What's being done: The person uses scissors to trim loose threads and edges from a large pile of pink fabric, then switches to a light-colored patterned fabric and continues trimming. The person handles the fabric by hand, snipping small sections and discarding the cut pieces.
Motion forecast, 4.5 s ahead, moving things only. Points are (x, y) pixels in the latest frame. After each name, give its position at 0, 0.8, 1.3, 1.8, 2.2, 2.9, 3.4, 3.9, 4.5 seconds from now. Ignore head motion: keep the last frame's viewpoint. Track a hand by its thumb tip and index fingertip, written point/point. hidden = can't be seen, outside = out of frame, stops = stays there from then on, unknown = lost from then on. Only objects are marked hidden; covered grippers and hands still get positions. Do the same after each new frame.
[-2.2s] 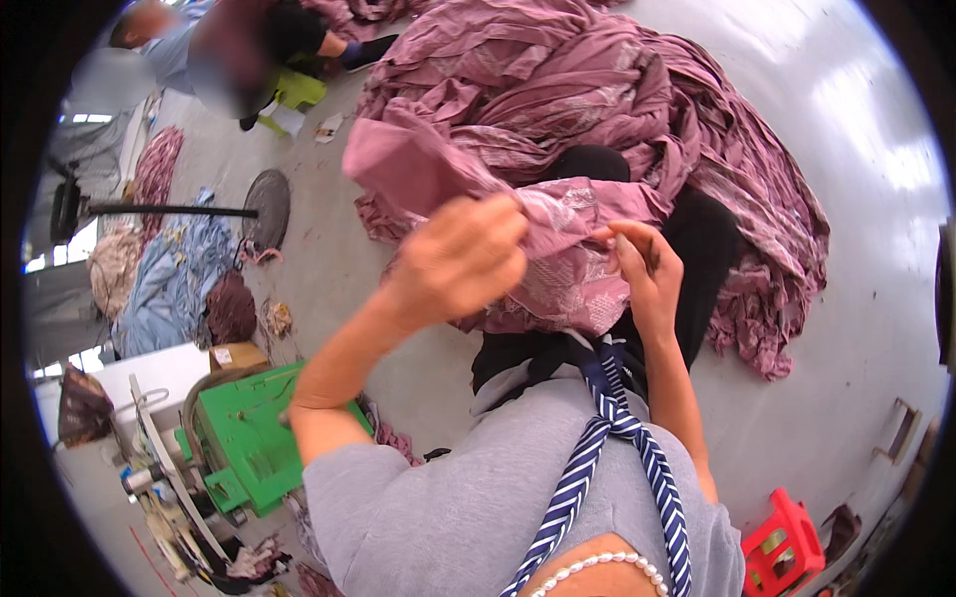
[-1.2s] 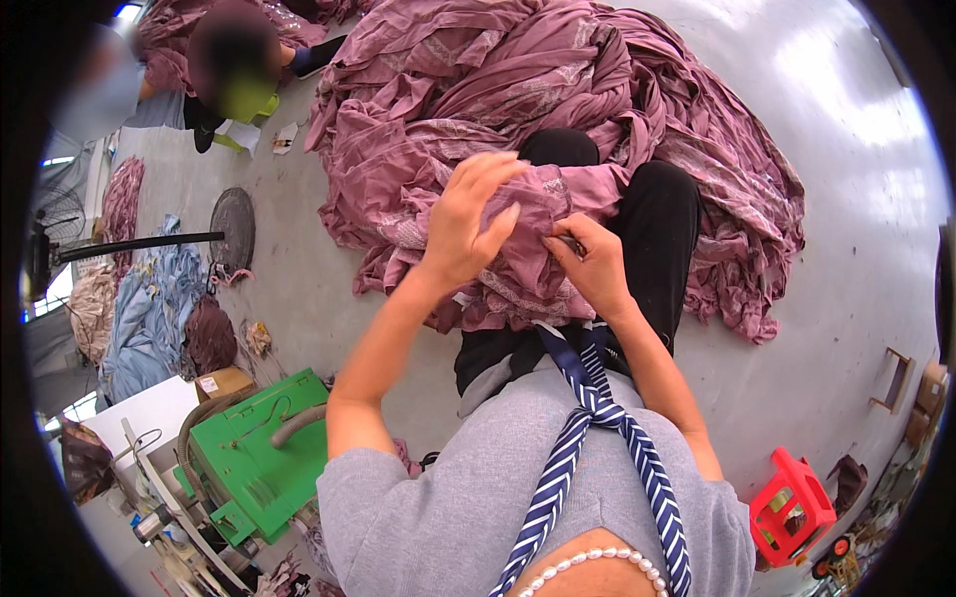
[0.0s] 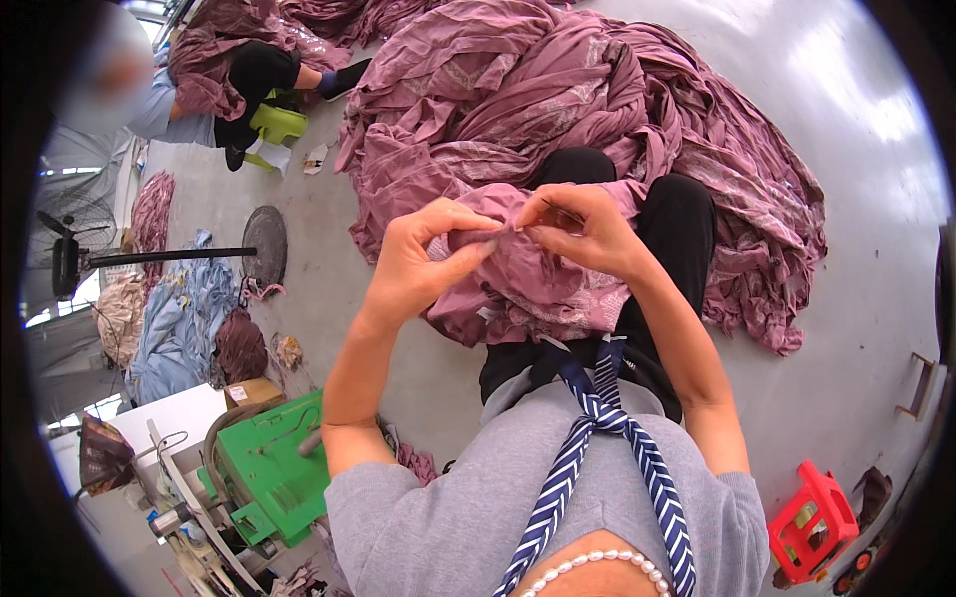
black thread snips: (556, 219) (566, 252) (606, 251) (600, 241) (590, 240) (584, 243) (680, 199) (779, 208) hidden
pink patterned shirt: (526, 269) (528, 262) (555, 264) (566, 267) (563, 267) (564, 274) (541, 251) (551, 224) (465, 174)
left hand: (484, 248)/(492, 227) (487, 234)/(486, 216) (527, 238)/(532, 236) (542, 236)/(547, 236) (546, 234)/(546, 234) (550, 241)/(551, 245) (418, 178)/(409, 178) (560, 233)/(591, 209) (401, 196)/(400, 178)
right hand: (548, 240)/(521, 215) (553, 260)/(541, 230) (582, 261)/(611, 224) (594, 260)/(614, 228) (586, 261)/(606, 228) (585, 259)/(601, 235) (689, 204)/(686, 193) (782, 217)/(773, 210) (778, 249)/(777, 252)

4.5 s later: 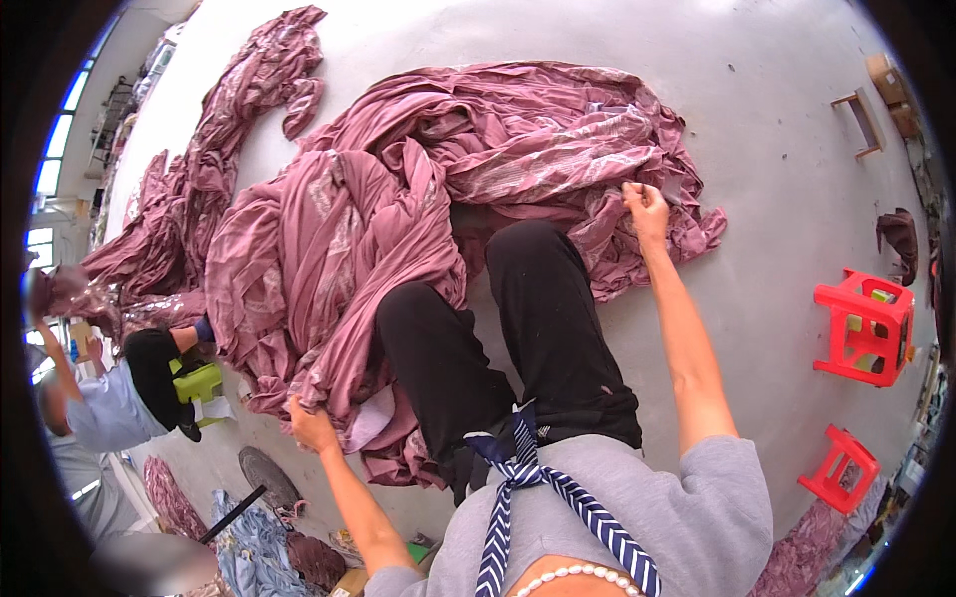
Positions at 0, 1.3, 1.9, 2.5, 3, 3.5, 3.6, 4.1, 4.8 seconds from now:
black thread snips: hidden hidden (598, 287) (537, 325) (480, 359) (440, 359) (441, 351) (464, 337) (446, 385)
pink patterned shirt: (336, 351) (318, 418) (318, 418) (318, 418) (318, 418) hidden hidden hidden hidden
pink patterned shirt: (560, 167) (441, 334) (426, 361) (404, 400) (411, 378) (384, 387) (386, 384) (394, 381) (383, 402)
left hand: (308, 408)/(296, 397) (419, 390)/(423, 367) (372, 413)/(368, 397) (375, 443)/(357, 438) (421, 426)/(421, 422) (430, 409)/(371, 403) (419, 418)/(378, 405) (381, 419)/(383, 417) (385, 416)/(390, 407)
right hand: (625, 185)/(628, 185) (443, 324)/(415, 299) (589, 296)/(585, 295) (557, 358)/(554, 336) (471, 369)/(468, 356) (432, 370)/(433, 358) (433, 365)/(434, 350) (458, 354)/(453, 337) (422, 412)/(420, 402)

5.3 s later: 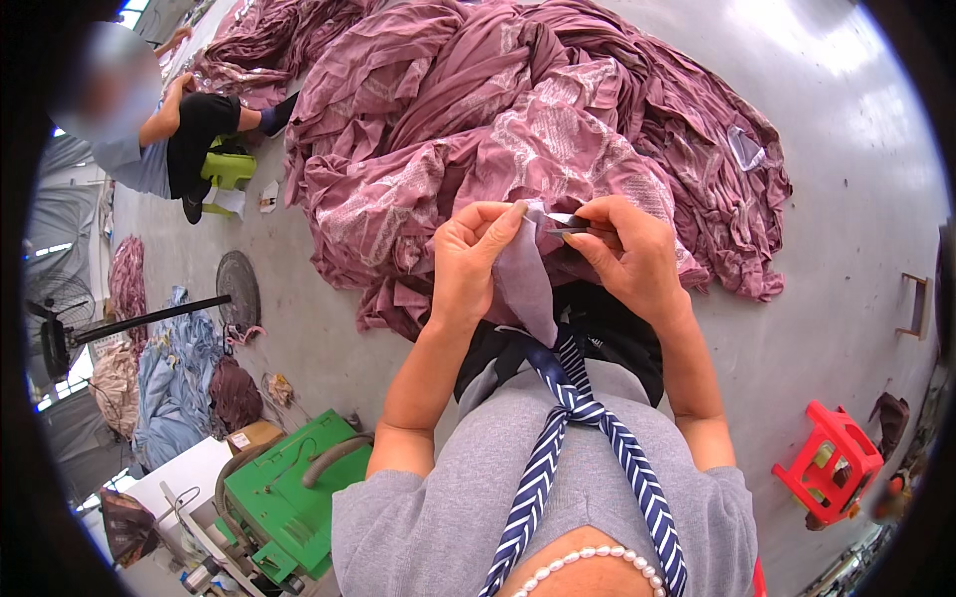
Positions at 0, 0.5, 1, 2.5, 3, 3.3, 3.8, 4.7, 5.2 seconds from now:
black thread snips: (571, 224) (566, 216) (563, 225) (650, 178) (607, 245) (644, 231) (560, 300) (623, 168) (567, 210)
pink patterned shirt: (550, 172) (553, 169) (554, 169) (551, 209) (551, 210) (546, 210) (554, 191) (561, 188) (556, 167)
left hand: (514, 215)/(519, 210) (512, 213)/(519, 206) (514, 216)/(518, 209) (506, 252)/(484, 260) (481, 238)/(476, 225) (464, 230)/(469, 216) (474, 193)/(499, 188) (542, 266)/(549, 245) (547, 236)/(547, 224)
right hand: (569, 239)/(587, 216) (569, 228)/(583, 209) (570, 235)/(583, 212) (634, 178)/(629, 197) (613, 248)/(608, 222) (632, 232)/(637, 212) (538, 294)/(560, 241) (603, 190)/(602, 193) (568, 222)/(583, 201)

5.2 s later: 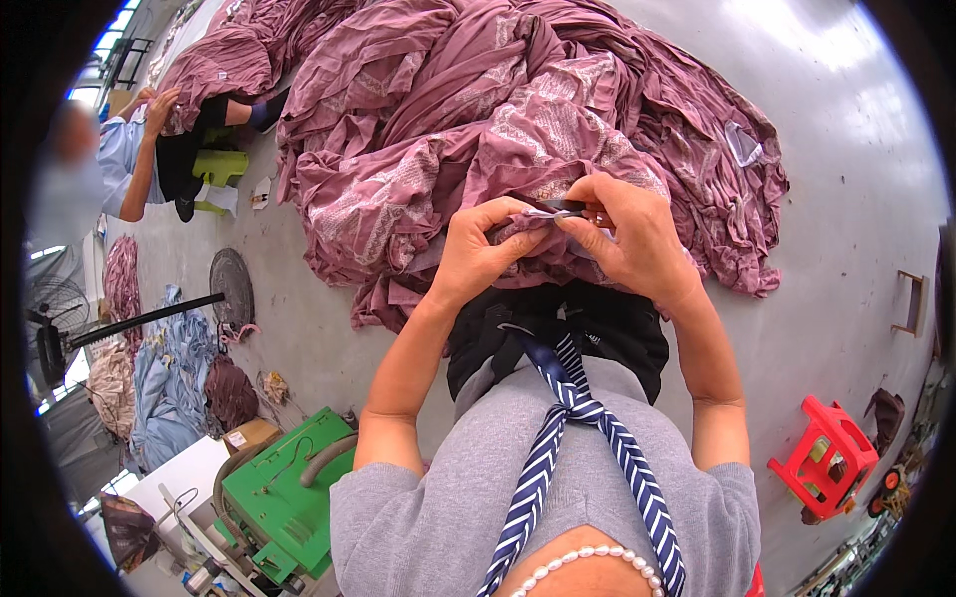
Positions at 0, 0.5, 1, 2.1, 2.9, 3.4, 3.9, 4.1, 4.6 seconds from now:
black thread snips: (565, 209) (612, 180) (578, 273) (689, 251) (708, 273) (645, 282) (690, 278) (676, 265) (686, 278)
pink patterned shirt: (553, 164) (542, 171) (578, 194) (552, 226) (583, 221) (578, 231) (604, 240) (577, 222) (570, 227)
left hand: (544, 234)/(544, 222) (526, 249)/(524, 236) (528, 276)/(534, 214) (535, 180)/(535, 163) (648, 155)/(638, 159) (672, 256)/(679, 229) (644, 219)/(656, 187) (647, 244)/(660, 205) (642, 239)/(639, 218)
right hand: (566, 221)/(581, 200) (598, 202)/(620, 168) (559, 289)/(561, 269) (674, 246)/(671, 242) (687, 267)/(690, 261) (650, 283)/(652, 251) (679, 257)/(701, 249) (672, 251)/(686, 241) (650, 265)/(669, 244)

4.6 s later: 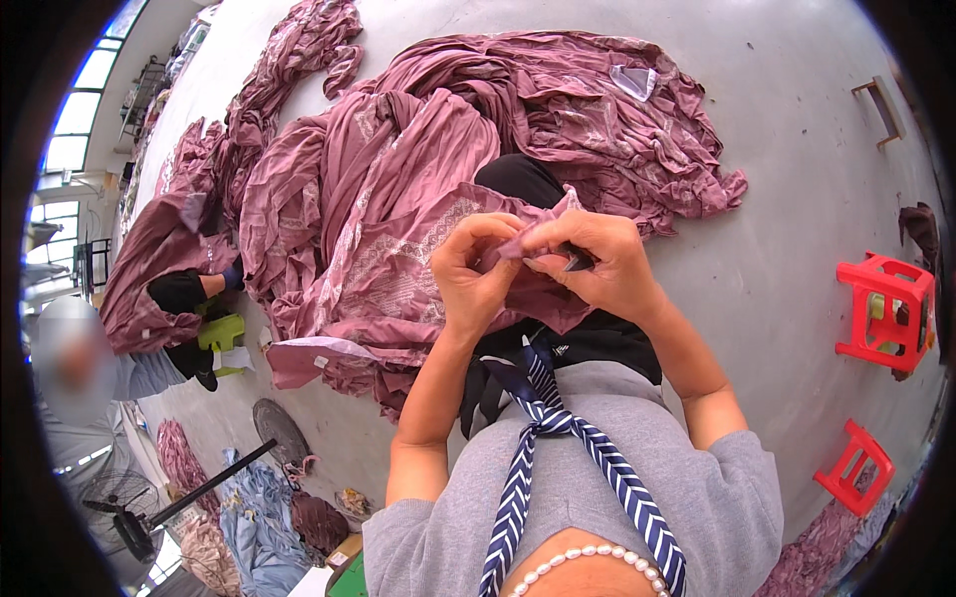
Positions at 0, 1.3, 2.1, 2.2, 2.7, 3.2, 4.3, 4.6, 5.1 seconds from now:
black thread snips: (577, 258) (552, 257) (593, 212) (588, 214) (586, 230) (596, 214) (556, 226) (551, 228) hidden
pink patterned shirt: (448, 276) (443, 277) (467, 275) (468, 274) (478, 277) (480, 277) (478, 275) (477, 275) (427, 296)
left hand: (524, 246)/(508, 232) (498, 238)/(497, 222) (498, 226)/(524, 222) (499, 220)/(529, 226) (531, 260)/(525, 227) (500, 231)/(516, 226) (503, 240)/(523, 229) (503, 240)/(523, 231) (288, 287)/(296, 267)
right hand: (535, 267)/(540, 239) (543, 257)/(554, 226) (578, 225)/(587, 185) (580, 227)/(593, 195) (567, 238)/(572, 213) (587, 224)/(601, 204) (557, 241)/(571, 218) (554, 242)/(569, 220) (652, 179)/(656, 172)

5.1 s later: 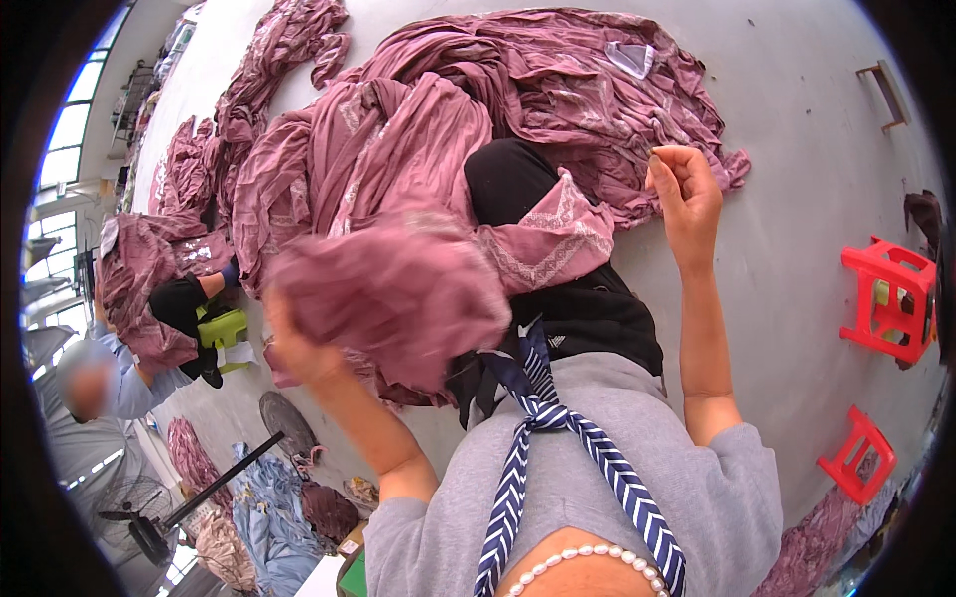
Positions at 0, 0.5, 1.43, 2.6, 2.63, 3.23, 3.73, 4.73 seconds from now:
black thread snips: hidden hidden (529, 322) (549, 200) (548, 198) (519, 229) (517, 228) (510, 230)
pink patterned shirt: (418, 291) (449, 275) (455, 282) (420, 283) (420, 281) (400, 293) stops
left hand: (277, 292)/(285, 269) (351, 269)/(331, 258) (466, 219)/(498, 220) (497, 266)/(481, 253) (498, 263)/(481, 250) (483, 247)/(495, 238) stops
right hand: (650, 165)/(654, 157) (608, 212)/(620, 231) (546, 313)/(534, 305) (519, 222)/(527, 221) (518, 218)/(526, 217) (523, 244)/(535, 217) (520, 243)/(533, 218) (512, 247)/(527, 218)

